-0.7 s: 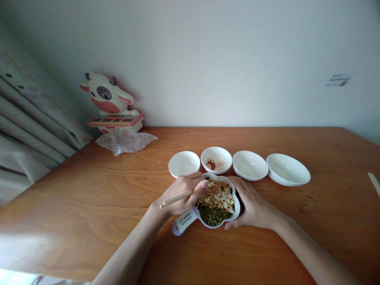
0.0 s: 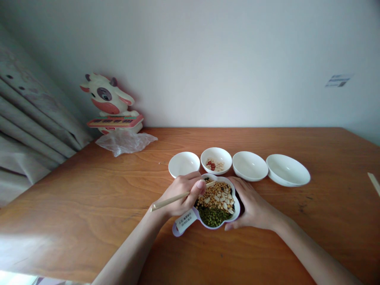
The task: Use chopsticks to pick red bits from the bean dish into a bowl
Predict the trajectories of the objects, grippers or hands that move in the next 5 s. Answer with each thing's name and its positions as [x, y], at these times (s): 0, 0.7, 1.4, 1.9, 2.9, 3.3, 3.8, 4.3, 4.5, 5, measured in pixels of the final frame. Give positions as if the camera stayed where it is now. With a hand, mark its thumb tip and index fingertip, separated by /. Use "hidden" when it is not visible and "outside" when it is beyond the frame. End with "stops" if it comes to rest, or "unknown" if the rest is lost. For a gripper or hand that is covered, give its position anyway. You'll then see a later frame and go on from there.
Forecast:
pair of wooden chopsticks: [182, 196] [193, 186] [188, 205] [181, 206] [184, 205] [184, 206] [184, 211] [183, 213] [183, 210] [186, 205]
left hand: [203, 182]/[201, 196] [212, 166]/[212, 179] [209, 187]/[207, 194] [196, 190]/[200, 198] [200, 190]/[202, 200] [200, 188]/[203, 199] [204, 197]/[201, 204] [205, 199]/[199, 206] [205, 196]/[201, 205] [208, 195]/[200, 206]
right hand: [226, 232]/[221, 178] [225, 232]/[222, 180] [226, 232]/[225, 176] [228, 229]/[229, 173] [232, 195]/[222, 180] [234, 195]/[222, 181] [236, 188]/[223, 180] [227, 236]/[224, 177] [225, 229]/[223, 177] [226, 226]/[225, 177]

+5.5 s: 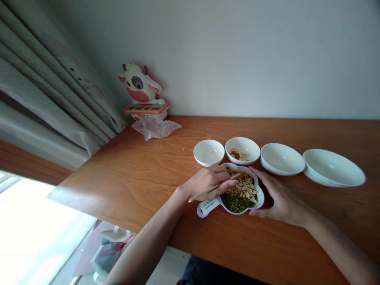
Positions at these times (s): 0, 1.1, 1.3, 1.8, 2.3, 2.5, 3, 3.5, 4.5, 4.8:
pair of wooden chopsticks: [215, 188] [209, 183] [213, 186] [213, 187] [214, 190] [215, 191] [211, 188] [220, 160] [216, 182] [214, 182]
left hand: [238, 185]/[227, 190] [232, 178]/[222, 190] [235, 181]/[226, 192] [235, 183]/[224, 194] [240, 186]/[228, 196] [241, 186]/[229, 198] [234, 181]/[225, 194] [243, 148]/[230, 160] [243, 180]/[228, 189] [245, 183]/[230, 191]

